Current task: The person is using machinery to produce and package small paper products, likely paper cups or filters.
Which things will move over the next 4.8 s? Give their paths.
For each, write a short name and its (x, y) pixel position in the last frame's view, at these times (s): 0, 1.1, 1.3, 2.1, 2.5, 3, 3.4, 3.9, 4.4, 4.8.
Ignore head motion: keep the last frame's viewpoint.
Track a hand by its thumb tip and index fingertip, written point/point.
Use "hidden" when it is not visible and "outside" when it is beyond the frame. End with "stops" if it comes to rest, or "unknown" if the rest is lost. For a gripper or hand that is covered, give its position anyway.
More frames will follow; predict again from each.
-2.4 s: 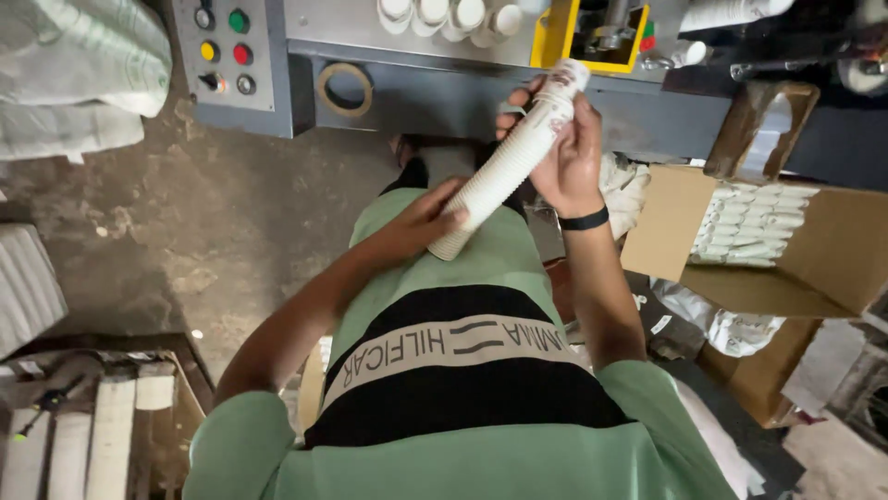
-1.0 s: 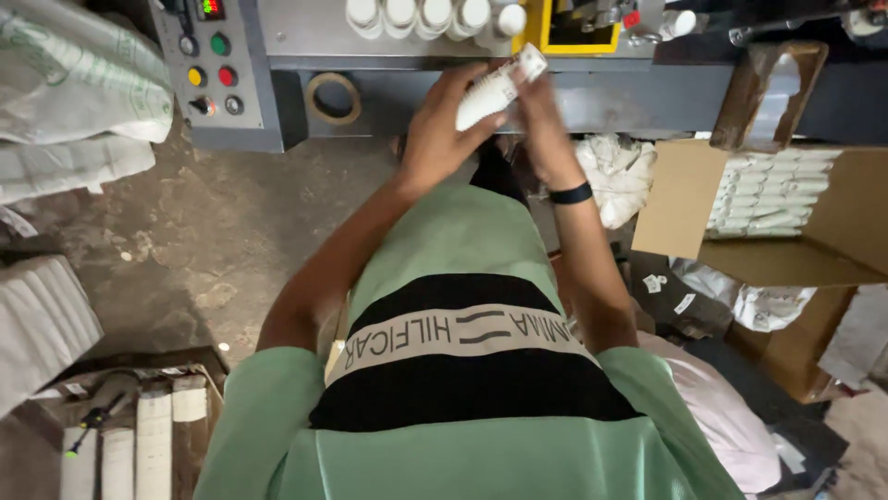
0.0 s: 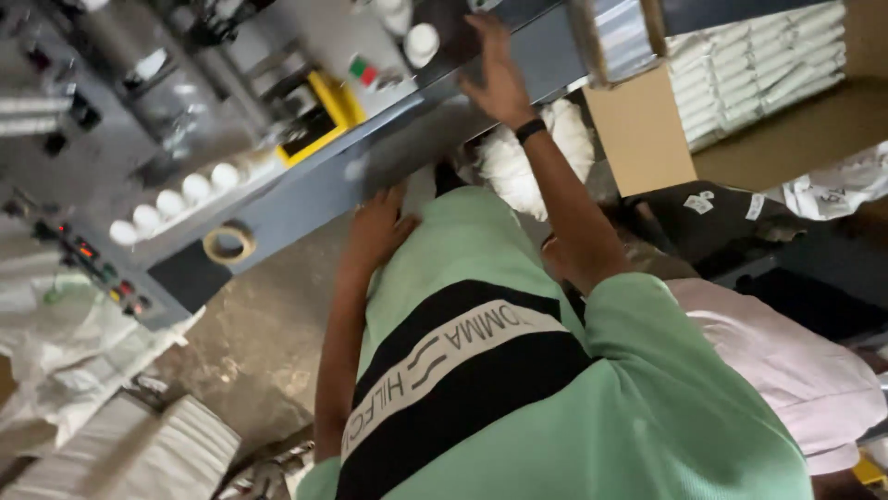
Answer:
short stack of paper cups: (239, 174) (239, 174) (239, 174) (239, 174) (239, 174) (253, 167) (314, 244) (356, 244) hidden hidden
clear plastic sleeve: hidden (576, 73) (491, 112) (231, 268) (256, 257) (271, 198) (305, 249) (346, 237) hidden hidden
clear plastic sleeve: hidden hidden hidden hidden hidden hidden hidden hidden (430, 222) (313, 253)
left hand: (416, 219)/(403, 187) (562, 66)/(554, 67) (498, 99)/(475, 111) (195, 287)/(186, 291) (247, 267)/(241, 261) (254, 220)/(248, 201) (278, 260)/(270, 236) (330, 225)/(331, 213) (420, 216)/(424, 208) (310, 245)/(295, 253)
right hand: (466, 69)/(485, 14) (565, 114)/(602, 23) (471, 163)/(489, 73) (278, 251)/(273, 254) (280, 260)/(276, 255) (290, 212)/(282, 183) (239, 318)/(223, 306) (340, 257)/(337, 206) (432, 264)/(424, 198) (321, 271)/(320, 241)

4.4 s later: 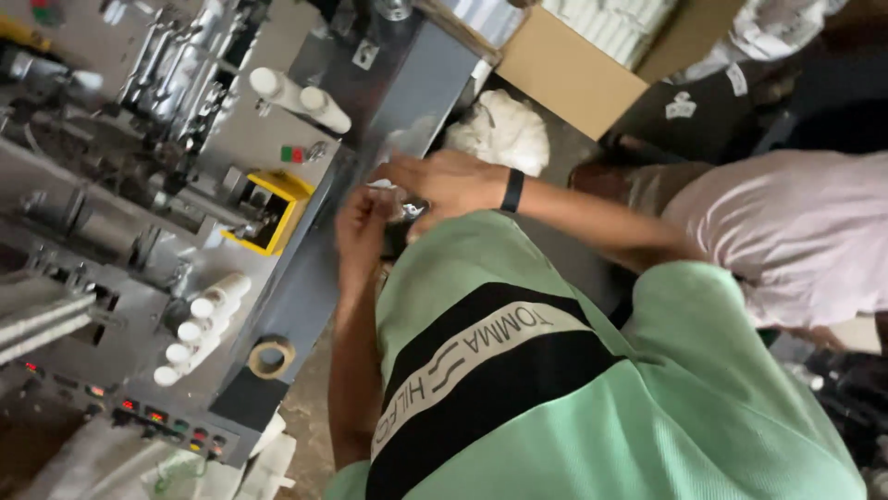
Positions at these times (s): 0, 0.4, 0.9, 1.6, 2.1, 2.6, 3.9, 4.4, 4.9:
short stack of paper cups: (219, 297) (219, 297) (219, 297) (197, 318) (144, 371) (212, 303) (594, 14) hidden hidden
clear plastic sleeve: (398, 199) (306, 264) (276, 342) (199, 326) (136, 362) (221, 306) (591, 18) hidden hidden
left hand: (390, 200)/(392, 195) (302, 261)/(293, 274) (260, 339)/(267, 333) (227, 338)/(204, 326) (196, 371)/(162, 368) (253, 322)/(230, 312) (397, 203)/(389, 184) (420, 183)/(405, 165) (425, 175)/(410, 153)
right hand: (416, 230)/(376, 175) (319, 276)/(303, 247) (281, 342)/(283, 339) (212, 313)/(167, 313) (165, 345)/(108, 352) (251, 306)/(212, 288) (497, 62)/(507, 51) outside outside

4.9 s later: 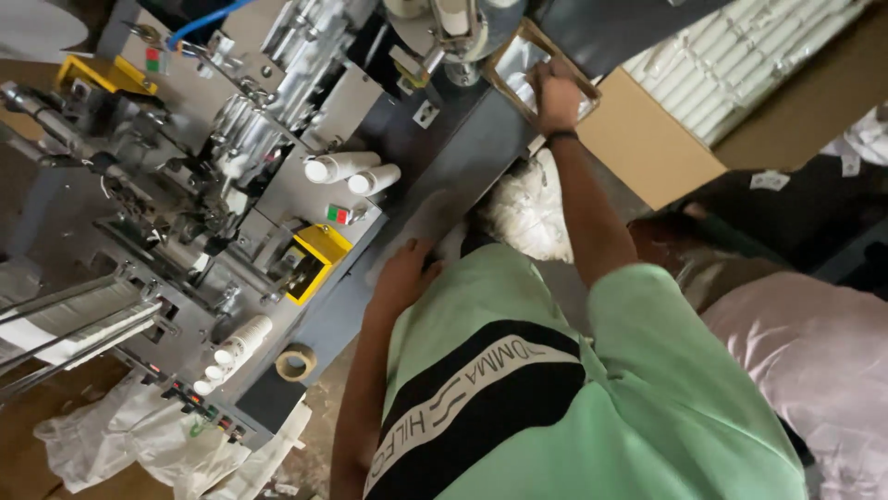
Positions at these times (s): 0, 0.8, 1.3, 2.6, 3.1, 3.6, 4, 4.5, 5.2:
short stack of paper cups: (243, 342) (243, 342) (243, 342) (248, 329) (258, 412) (501, 229) hidden hidden hidden
clear plastic sleeve: (534, 81) (347, 268) (206, 412) (237, 335) (234, 411) (492, 237) hidden hidden hidden
clear plastic sleeve: hidden hidden hidden hidden hidden hidden (327, 340) (233, 406) (171, 398)
left hand: (440, 268)/(432, 242) (350, 266)/(347, 259) (163, 439)/(174, 433) (263, 365)/(251, 358) (237, 395)/(227, 376) (347, 348)/(349, 327) (327, 318)/(334, 321) (250, 403)/(255, 401) (210, 413)/(201, 408)
right hand: (529, 85)/(536, 71) (351, 294)/(330, 241) (255, 363)/(249, 362) (269, 351)/(258, 342) (201, 409)/(191, 403) (428, 272)/(418, 257) (328, 369)/(324, 319) (245, 427)/(237, 410) (194, 406)/(186, 402)

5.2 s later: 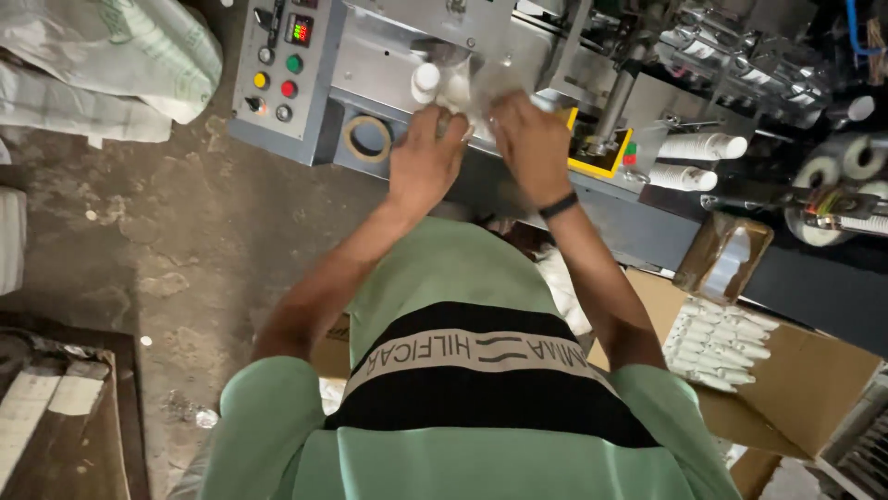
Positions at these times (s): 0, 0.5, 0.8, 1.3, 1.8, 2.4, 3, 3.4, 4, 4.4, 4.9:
short stack of paper cups: (458, 89) (465, 170) (517, 200) (607, 256) hidden hidden hidden hidden hidden hidden hidden
short stack of paper cups: hidden hidden hidden hidden hidden (728, 228) (552, 130) (458, 79) (461, 80) (453, 84) (453, 84)
few nested paper cups: hidden hidden hidden hidden hidden hidden (486, 172) (407, 146) (422, 123) (504, 174) (713, 180)
clear plastic sleeve: (483, 90) (477, 160) (550, 192) (646, 263) hidden hidden hidden hidden hidden hidden hidden
left hand: (464, 142)/(465, 128) (448, 170)/(455, 150) (531, 174)/(545, 158) (657, 253)/(652, 248) (676, 289)/(676, 265) (799, 265)/(804, 209) (478, 169)/(473, 153) (407, 143)/(399, 134) (407, 118)/(417, 118) (464, 147)/(476, 165) (555, 203)/(543, 210)
right hand: (491, 128)/(490, 113) (465, 191)/(467, 178) (568, 182)/(570, 167) (640, 270)/(638, 244) (826, 209)/(821, 224) (804, 291)/(842, 249) (523, 157)/(540, 129) (433, 95)/(461, 62) (450, 87)/(471, 59) (506, 184)/(513, 168) (702, 177)/(731, 169)

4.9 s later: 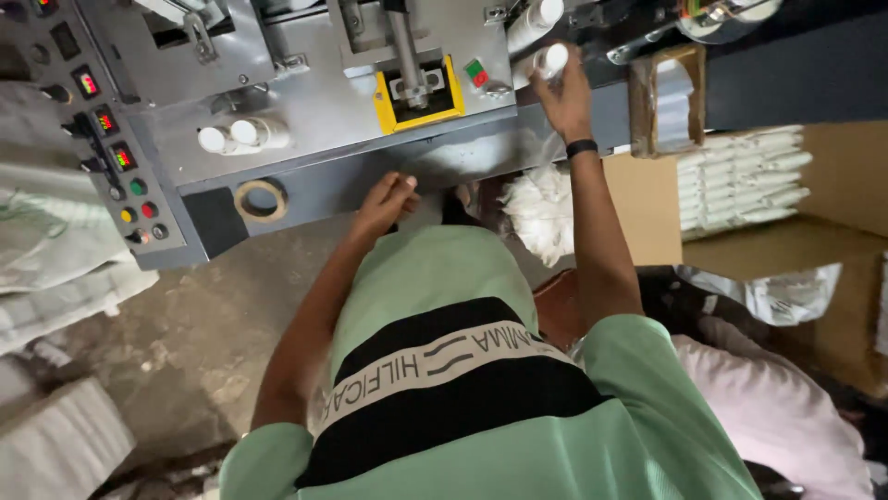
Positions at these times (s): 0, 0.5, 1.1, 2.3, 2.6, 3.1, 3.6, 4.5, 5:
long stack of paper cups: (533, 69) (528, 94) (502, 146) (262, 253) (258, 243) (263, 240) (255, 205) (244, 190) (340, 157)
short stack of paper cups: hidden hidden hidden (237, 140) (246, 141) (257, 122) stops
left hand: (409, 178)/(410, 187) (444, 198)/(442, 200) (453, 180)/(499, 225) (242, 242)/(259, 216) (237, 244)/(261, 215) (247, 280)/(274, 240) (265, 211)/(256, 194) (262, 194)/(236, 181) (319, 201)/(281, 171)
right hand: (535, 64)/(562, 37) (506, 105)/(507, 71) (511, 123)/(496, 86) (244, 148)/(227, 116) (246, 152)/(246, 119) (282, 184)/(280, 160) (296, 150)/(295, 111) (295, 148)/(296, 103) (330, 170)/(341, 156)

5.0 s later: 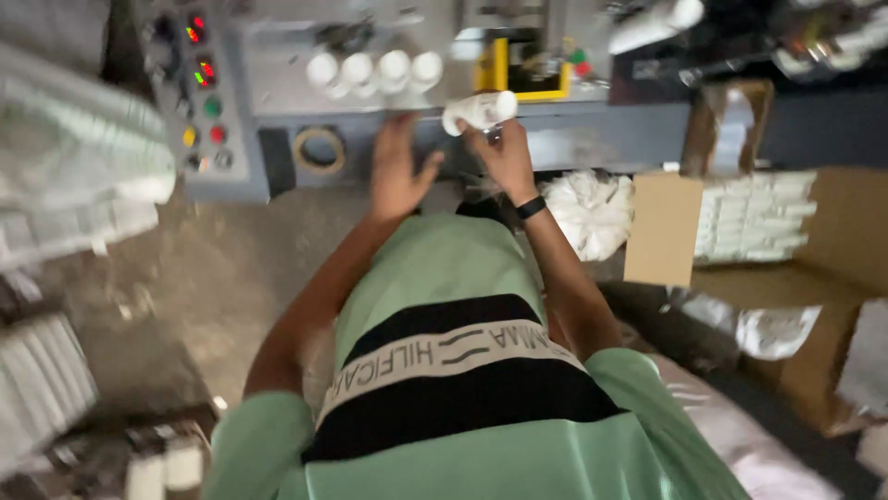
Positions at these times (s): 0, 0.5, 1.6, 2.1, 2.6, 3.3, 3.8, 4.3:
long stack of paper cups: (479, 112) outside hidden hidden hidden hidden hidden hidden
long stack of paper cups: (655, 25) (666, 10) (639, 16) stops
short stack of paper cups: hidden hidden (461, 79) (448, 63) stops
few nested paper cups: hidden hidden (398, 149) (446, 118) (452, 121) (565, 123) (574, 123) (574, 123)
clear plastic sleeve: hidden hidden hidden hidden hidden (562, 117) (605, 122) (538, 112)
left hand: (440, 156)/(412, 117) (500, 175)/(492, 156) (393, 152)/(386, 144) (404, 114)/(420, 118) (423, 112)/(429, 115) (552, 173)/(529, 150) (583, 128)/(582, 138) (490, 138)/(485, 137)
right hand: (466, 124)/(475, 113) (680, 4)/outside (447, 99)/(463, 69) (438, 124)/(448, 88) (453, 119)/(476, 74) (573, 128)/(614, 106) (656, 122)/(665, 111) (517, 161)/(516, 163)

